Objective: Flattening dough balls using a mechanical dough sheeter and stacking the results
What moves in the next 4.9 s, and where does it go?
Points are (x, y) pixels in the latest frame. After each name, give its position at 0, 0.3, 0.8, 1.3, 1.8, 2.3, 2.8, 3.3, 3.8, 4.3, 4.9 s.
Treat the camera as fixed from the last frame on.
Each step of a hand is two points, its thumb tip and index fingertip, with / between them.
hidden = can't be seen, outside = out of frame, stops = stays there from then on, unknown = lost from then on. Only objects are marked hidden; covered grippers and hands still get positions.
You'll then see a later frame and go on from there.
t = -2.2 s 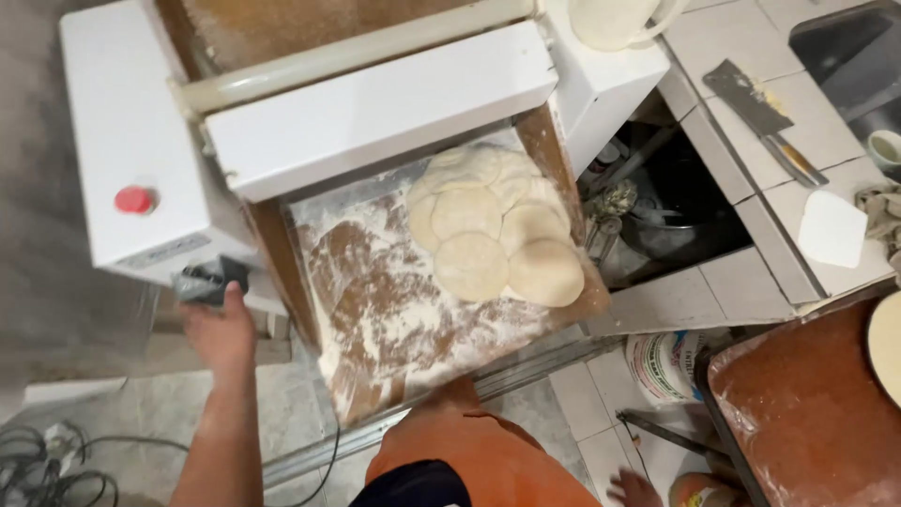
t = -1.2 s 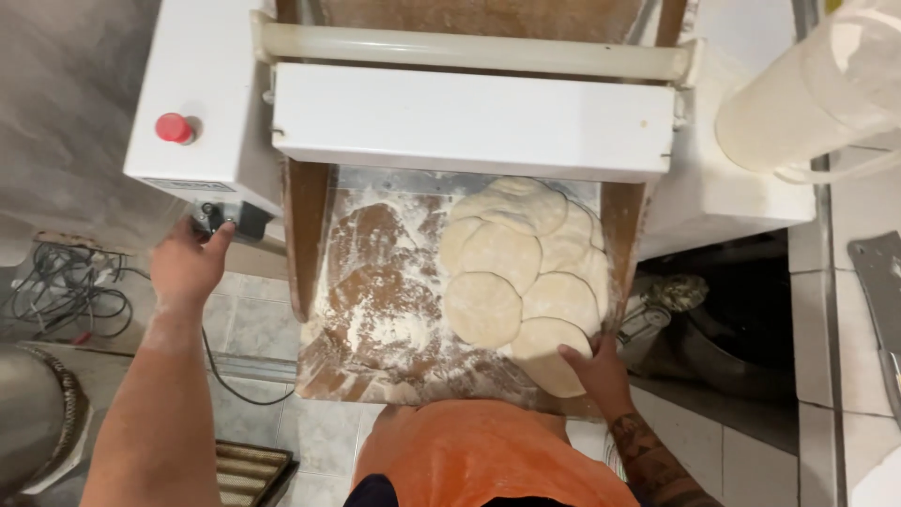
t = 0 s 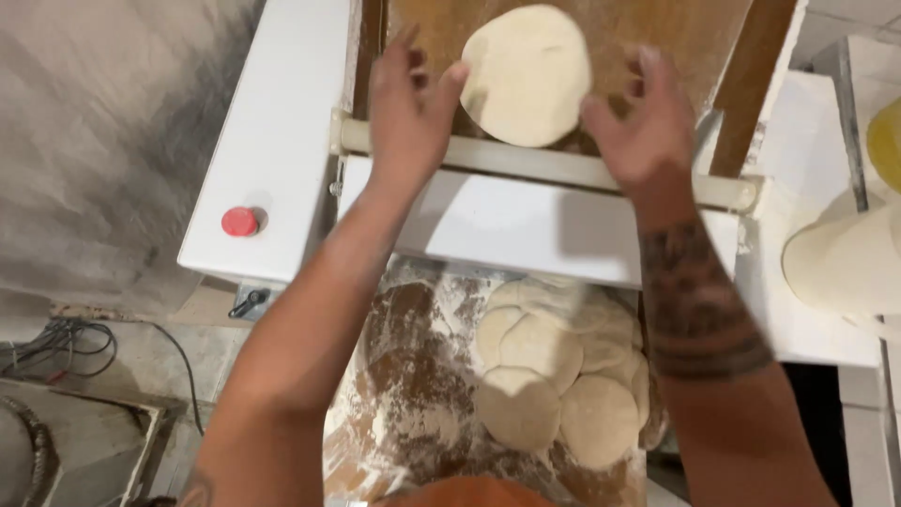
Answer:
flat dough round: (525, 76) (497, 117) (482, 200) (468, 279) (464, 318) (569, 220) (510, 78) (501, 90) (492, 128) (474, 285) (468, 336)
left hand: (464, 69)/(412, 30) (458, 324)/(463, 317) (446, 242)/(438, 244) (445, 265)/(436, 268) (423, 344)/(418, 348) (482, 220)/(479, 184) (441, 125)/(479, 77) (404, 115)/(436, 88) (475, 291)/(501, 280) (447, 260)/(448, 254) (396, 320)/(400, 318)
right hand: (582, 108)/(627, 58) (521, 328)/(503, 316) (518, 243)/(507, 241) (500, 275)/(500, 278) (499, 349)/(500, 349) (680, 151)/(653, 133) (535, 145)/(538, 95) (547, 144)/(540, 98) (499, 274)/(474, 279) (499, 259)/(487, 258) (556, 338)/(544, 326)

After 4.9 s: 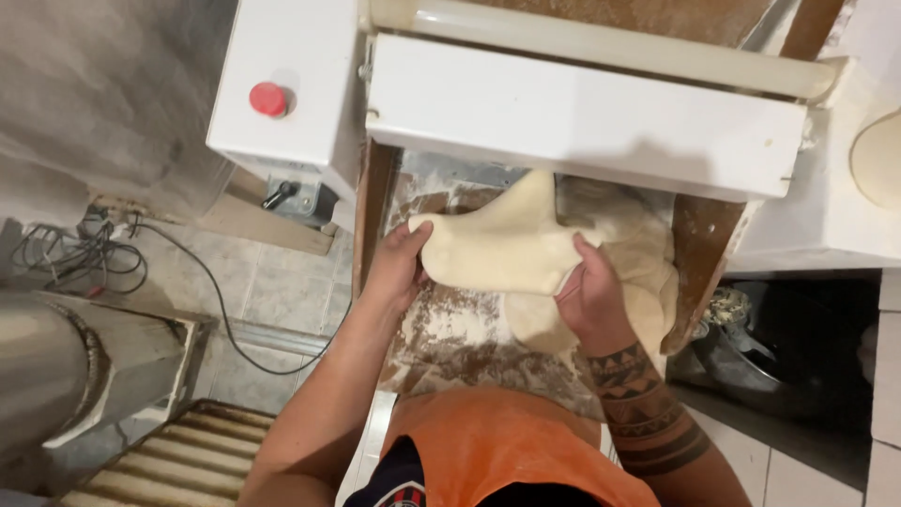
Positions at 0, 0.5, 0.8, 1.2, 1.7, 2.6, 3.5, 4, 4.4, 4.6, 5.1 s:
flat dough round: (500, 242) (472, 289) (443, 319) stops
flat dough round: (536, 318) (536, 318) (536, 318) (536, 318) (536, 318) outside (527, 147) (502, 192) (500, 229) (503, 242) (582, 234)
left hand: (429, 222)/(432, 222) (386, 251)/(394, 248) (374, 360)/(356, 355) (440, 344)/(432, 309) (484, 320)/(485, 285) outside (495, 173)/(495, 166) (486, 183)/(477, 173) (454, 268)/(451, 261) (456, 287)/(457, 276) (503, 263)/(528, 200)
right hand: (589, 247)/(576, 238) (559, 269)/(538, 254) (515, 359)/(517, 352) (446, 348)/(455, 305) (553, 315)/(573, 279) outside/(707, 7) (554, 164)/(540, 162) (531, 174)/(531, 174) (537, 245)/(541, 249) (536, 275)/(535, 275) (702, 223)/(682, 208)

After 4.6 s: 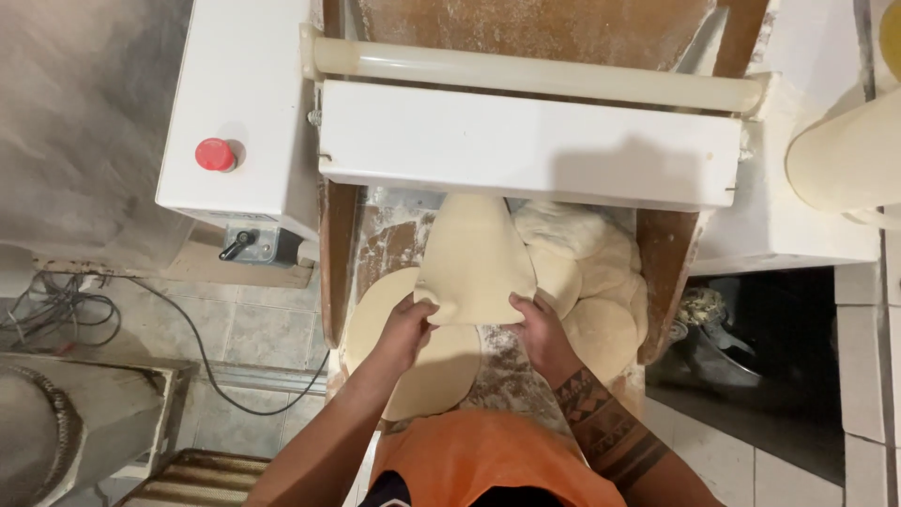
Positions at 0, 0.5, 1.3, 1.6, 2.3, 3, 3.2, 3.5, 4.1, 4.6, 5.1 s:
flat dough round: (474, 262) (542, 253) outside outside (460, 216) (477, 266) (473, 291) (438, 332) (418, 335) stops
flat dough round: (562, 230) (562, 230) (562, 230) (562, 230) (562, 230) (562, 230) (562, 230) (562, 230) (562, 230) (567, 223) (542, 240)
left hand: (432, 311)/(433, 299) (464, 290)/(483, 225) (443, 43)/outside (455, 4)/(445, 5) (461, 167)/(467, 169) (399, 254)/(403, 244) (383, 269)/(385, 262) (348, 328)/(349, 317) (346, 386)/(327, 370) (509, 290)/(503, 278) (491, 261)/(488, 252)
right hand: (508, 293)/(508, 293) (655, 233)/(635, 220) (538, 43)/outside (526, 39)/(525, 8) (514, 184)/(508, 185) (562, 256)/(553, 242) (552, 266)/(543, 243) (520, 323)/(512, 302) (519, 329)/(525, 308) (581, 225)/(601, 223) (537, 244)/(543, 237)

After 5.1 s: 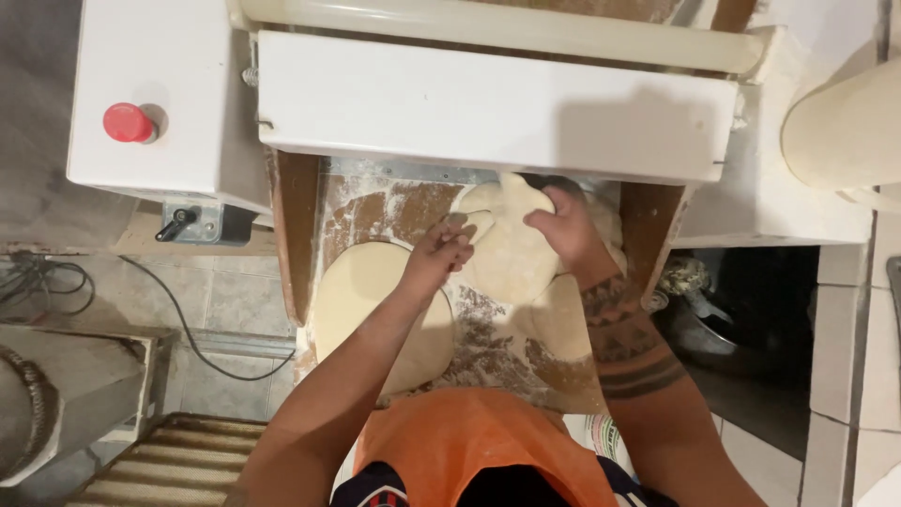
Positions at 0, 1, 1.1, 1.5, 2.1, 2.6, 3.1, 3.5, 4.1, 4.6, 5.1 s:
flat dough round: (518, 214) outside outside (456, 66) (454, 200) (474, 236) outside outside outside (470, 193) (459, 242)
left hand: (465, 236)/(463, 226) (436, 232)/(444, 225) (434, 190)/(432, 185) (435, 152)/(428, 158) (429, 214)/(427, 215) (432, 226)/(425, 232) outside outside (425, 202)/(441, 190) (403, 156)/(420, 160) (392, 247)/(402, 242)
right hand: (513, 219)/(521, 211) (494, 206)/(480, 198) (505, 176)/(488, 174) (491, 150)/(480, 148) (506, 215)/(504, 219) (550, 233)/(543, 231) unknown

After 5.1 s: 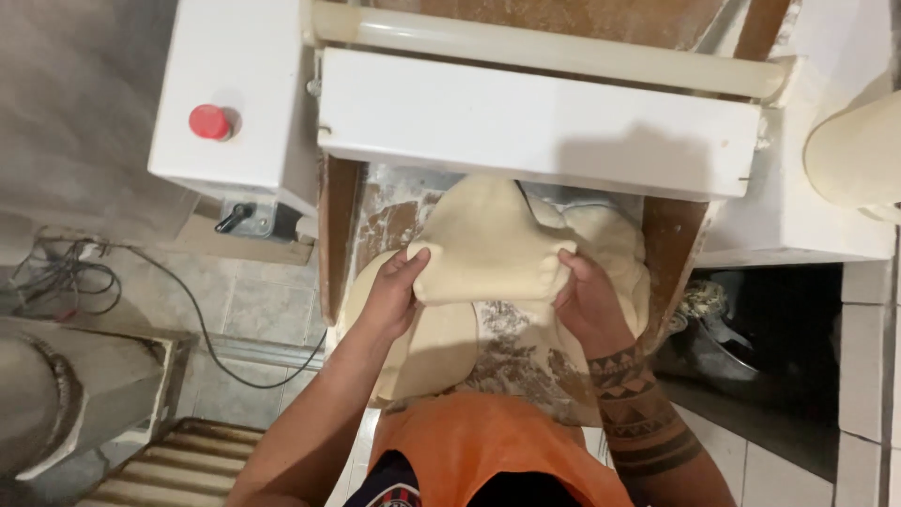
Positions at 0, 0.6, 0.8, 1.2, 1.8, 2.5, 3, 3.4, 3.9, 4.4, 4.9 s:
flat dough round: (489, 246) (425, 319) (413, 323) (411, 323) (429, 351) outside outside outside hidden hidden hidden
flat dough round: (543, 267) (543, 267) (543, 267) (543, 267) (543, 267) (543, 267) (543, 267) (543, 267) (543, 267) (551, 272) (539, 110)
left hand: (426, 247)/(435, 243) (354, 342)/(363, 337) (359, 380)/(352, 369) (394, 345)/(379, 362) (385, 378)/(386, 354) outside outside outside (490, 475)/(481, 460) (414, 393)/(403, 391) (439, 328)/(443, 318)
right hand: (566, 256)/(556, 250) (519, 332)/(514, 329) (494, 348)/(496, 344) (462, 330)/(469, 339) (483, 380)/(474, 342) outside outside outside (632, 425)/(643, 403) (546, 278)/(559, 248) (593, 90)/(618, 62)

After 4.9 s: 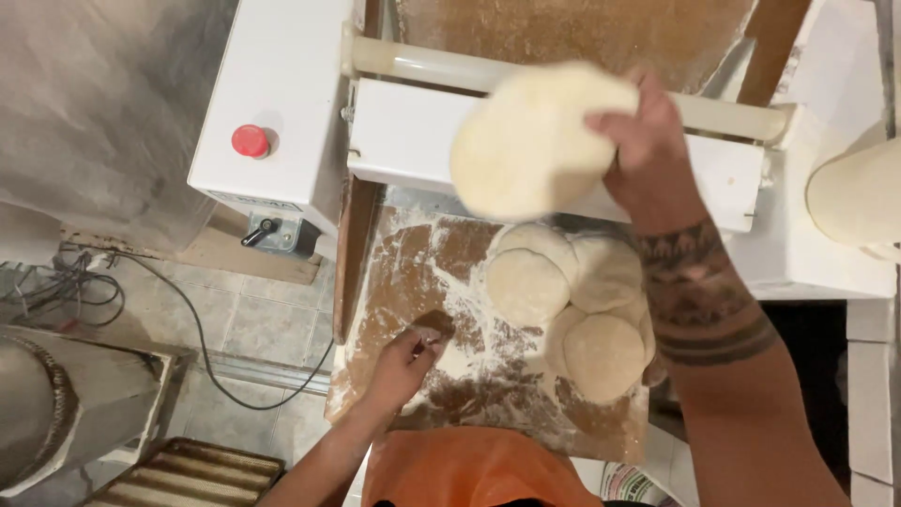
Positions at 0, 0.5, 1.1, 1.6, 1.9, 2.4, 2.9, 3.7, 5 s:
flat dough round: (539, 139) (484, 2) (465, 142) (454, 222) (453, 245) (521, 220) outside (506, 64) (479, 314)
left hand: (437, 347)/(441, 338) (452, 271)/(445, 276) (424, 180)/(414, 184) (422, 224)/(416, 228) (421, 270)/(416, 279) (449, 186)/(448, 176) (510, 1)/outside (453, 202)/(453, 198) (403, 279)/(403, 278)
right hand: (589, 122)/(611, 98) (509, 233)/(486, 225) (507, 197)/(501, 196) (489, 233)/(494, 236) (491, 286)/(494, 293) (653, 191)/(631, 169) outside (541, 205)/(530, 206) (569, 290)/(565, 291)

